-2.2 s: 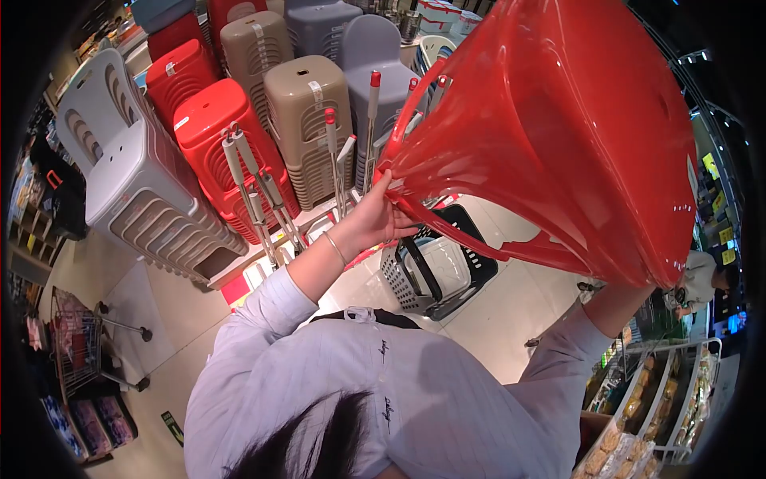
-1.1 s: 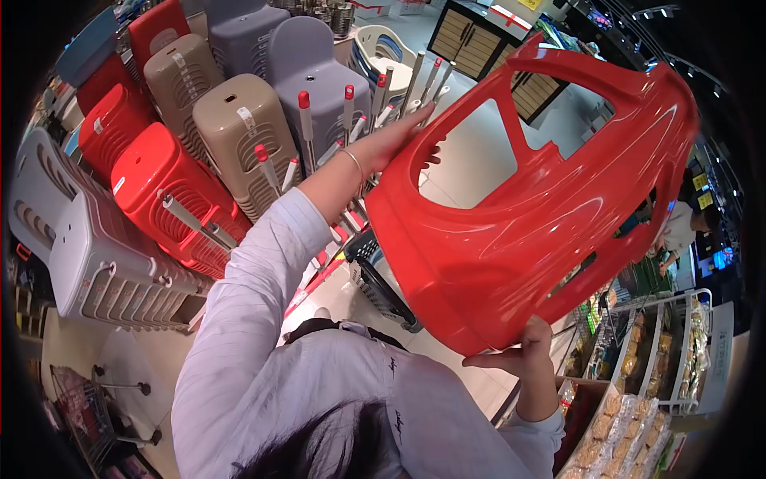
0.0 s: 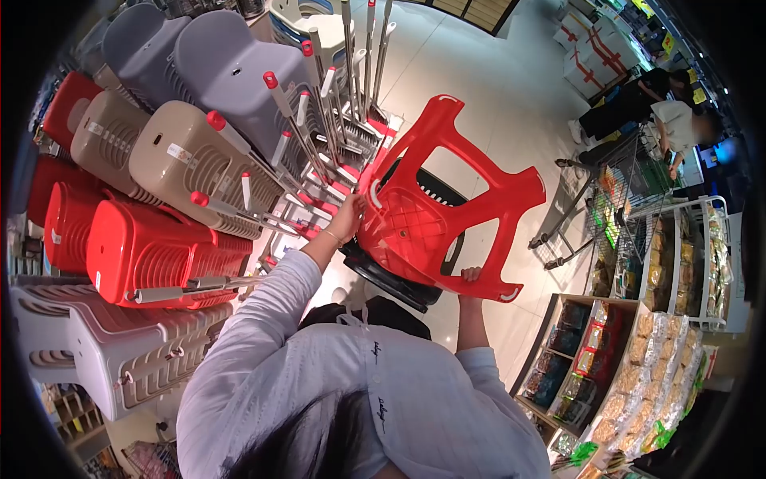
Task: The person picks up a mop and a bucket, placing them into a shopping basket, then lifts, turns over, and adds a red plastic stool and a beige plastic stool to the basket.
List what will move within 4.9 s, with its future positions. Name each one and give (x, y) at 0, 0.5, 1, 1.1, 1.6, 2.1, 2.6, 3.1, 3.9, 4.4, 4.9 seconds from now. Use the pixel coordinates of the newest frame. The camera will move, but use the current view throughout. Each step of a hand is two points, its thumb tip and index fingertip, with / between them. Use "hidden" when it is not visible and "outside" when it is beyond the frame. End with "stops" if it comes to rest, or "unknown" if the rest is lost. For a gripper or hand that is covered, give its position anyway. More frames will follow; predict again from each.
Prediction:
red plastic stool: (437, 216) (454, 224) (444, 226) (437, 225) (431, 438) stops
red plastic stool: (141, 251) (141, 251) (141, 251) (141, 251) (141, 251) (141, 251) (141, 251) (134, 250) (73, 257) (28, 270) (109, 267)
left hand: (357, 194)/(371, 197) (363, 208)/(378, 221) (377, 205)/(378, 201) (371, 202)/(373, 203) (268, 327)/(270, 324) (187, 346)/(188, 339) (148, 306)/(151, 301) (119, 285)/(137, 282) (49, 317)/(59, 300) (62, 404)/(48, 365) (115, 429)/(119, 409)
right hand: (495, 263)/(480, 264) (485, 283)/(466, 284) (480, 266)/(469, 269) (491, 269)/(474, 271) (385, 329)/(389, 329) (182, 253)/(189, 255) (127, 224)/(141, 205) (116, 223)/(129, 221) (32, 211)/(39, 212) unknown

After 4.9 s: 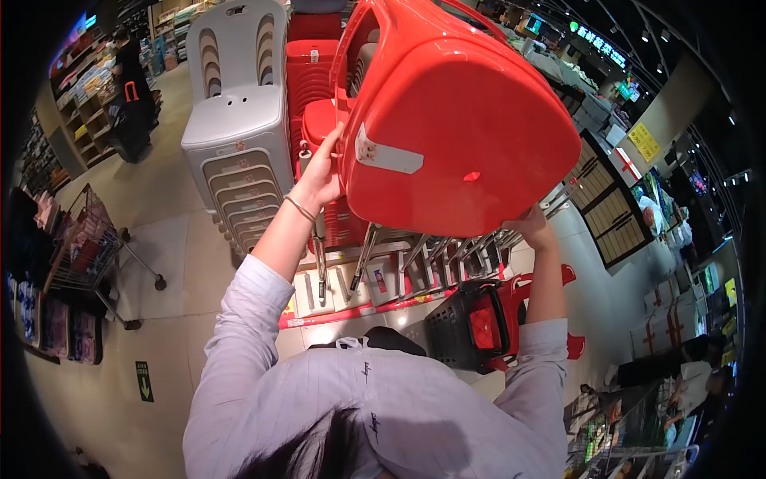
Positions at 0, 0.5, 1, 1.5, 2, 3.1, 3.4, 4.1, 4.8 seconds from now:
red plastic stool: (449, 126) (446, 184) (461, 248) (453, 286) (441, 267) (420, 254) (472, 260) (536, 257) (539, 250)
left hand: (330, 126)/(365, 135) (384, 232)/(371, 210) (389, 303)/(371, 255) (402, 333)/(397, 297) (392, 322)/(386, 291) (372, 299)/(363, 278) (421, 312)/(409, 256) (459, 283)/(464, 228) (469, 257)/(476, 226)
right hand: (501, 226)/(511, 182) (526, 260)/(511, 248) (490, 286)/(482, 277) (495, 291)/(496, 285) (496, 304)/(494, 297) (491, 272)/(490, 263) (488, 278)/(483, 275) (516, 288)/(509, 284) (556, 307)/(545, 300)

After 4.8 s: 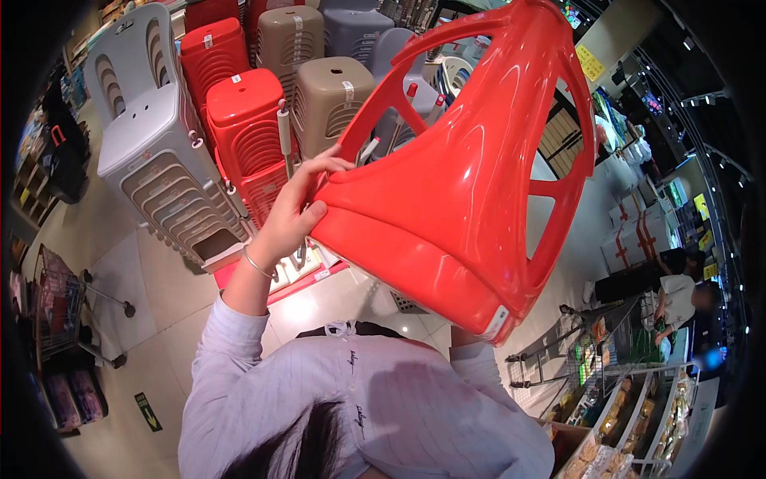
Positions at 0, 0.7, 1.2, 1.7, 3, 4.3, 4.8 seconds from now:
red plastic stool: (461, 180) (461, 201) (403, 198) (318, 224) (303, 232) (581, 201) (558, 216)
left hand: (331, 209)/(344, 170) (495, 280)/(508, 156) (321, 143)/(324, 111) (220, 209)/(240, 193) (218, 223)/(238, 213) (509, 220)/(542, 170) (488, 202)/(503, 193)
right hand: (495, 239)/(482, 233) (526, 255)/(508, 246) (516, 239)/(496, 230) (399, 274)/(395, 247) (380, 297)/(382, 248) (639, 270)/(623, 252) (576, 273)/(570, 263)

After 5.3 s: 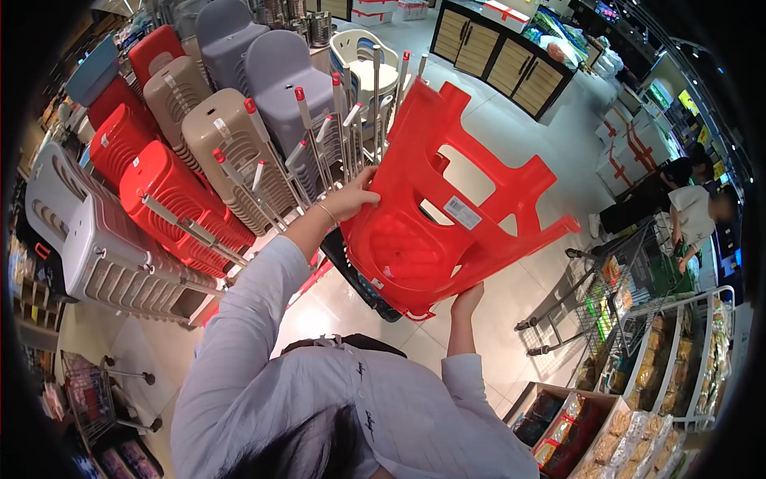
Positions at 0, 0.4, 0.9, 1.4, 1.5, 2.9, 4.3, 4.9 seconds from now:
red plastic stool: (443, 210) (444, 222) (430, 221) (418, 233) (414, 237) (400, 249) stops
red plastic stool: (165, 192) (165, 192) (165, 192) (165, 192) (165, 192) (165, 192) (135, 157) (80, 120)
left hand: (377, 202)/(388, 173) (381, 229)/(401, 198) (356, 208)/(362, 190) (352, 206)/(358, 189) (343, 204)/(347, 182) (133, 209)/(128, 224) (104, 174)/(93, 193) (44, 194)/(43, 213)
right hand: (478, 273)/(471, 265) (541, 282)/(519, 271) (473, 299)/(460, 293) (442, 301)/(444, 303) (436, 305)/(440, 309) (178, 168)/(186, 171) (132, 127)/(141, 118) (76, 102)/(90, 64)

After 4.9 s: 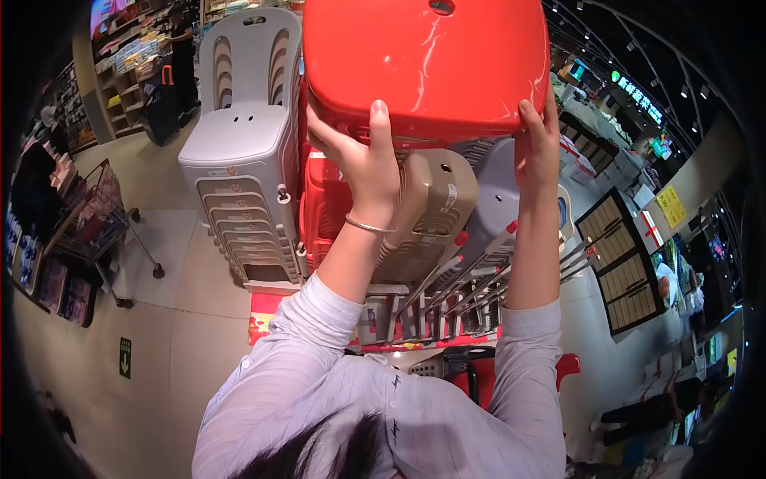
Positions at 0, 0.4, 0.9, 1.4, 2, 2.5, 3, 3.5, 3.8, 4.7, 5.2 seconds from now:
red plastic stool: (425, 72) (538, 144) (448, 283) (231, 343) (243, 353) (278, 351) (347, 344) (353, 370) (367, 373) (364, 352) (365, 360)
left hand: (378, 100)/(313, 97) (560, 312)/(425, 239) unknown
right hand: (523, 103)/(537, 76) (672, 265)/(637, 214) (604, 381)/(562, 373) (495, 411)/(399, 444) (449, 413)/(350, 439) (418, 397)/(359, 409) (442, 366)/(419, 361) (442, 381)/(422, 377) (449, 395)/(430, 390) (383, 449)/(392, 444) (447, 416)/(437, 414)

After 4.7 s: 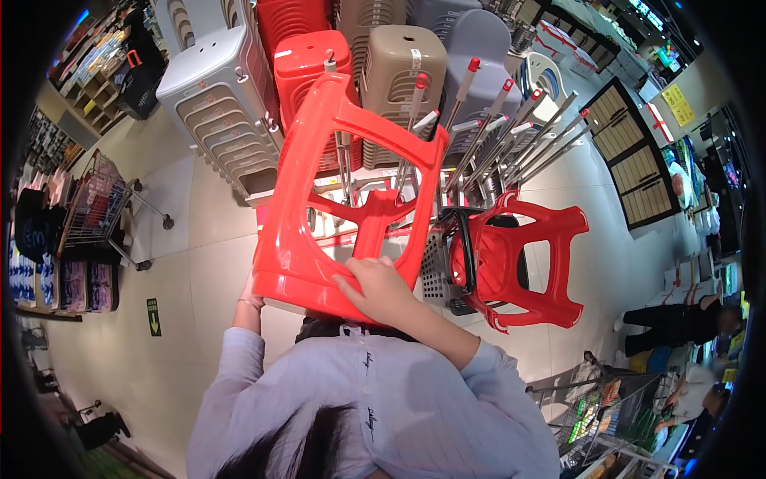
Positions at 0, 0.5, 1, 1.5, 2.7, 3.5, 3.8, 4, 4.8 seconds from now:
red plastic stool: (345, 210) (344, 219) (368, 211) (378, 213) (300, 222) (231, 266) (207, 246) (225, 257) (244, 219)
left hand: (256, 241)/(278, 240) (250, 248)/(275, 247) (305, 203)/(322, 185) (353, 140)/(367, 134) (203, 204)/(223, 197) (154, 292)/(172, 283) (162, 322)/(181, 309) (183, 324)/(192, 310) (209, 297)/(219, 314)
right hand: (341, 278)/(355, 276) (416, 241)/(411, 247) (459, 240)/(446, 234) (507, 219)/(477, 209) (381, 196)/(343, 193) (310, 208)/(295, 225) (291, 197)/(280, 219) (302, 218)/(297, 238) (335, 203)/(337, 223)

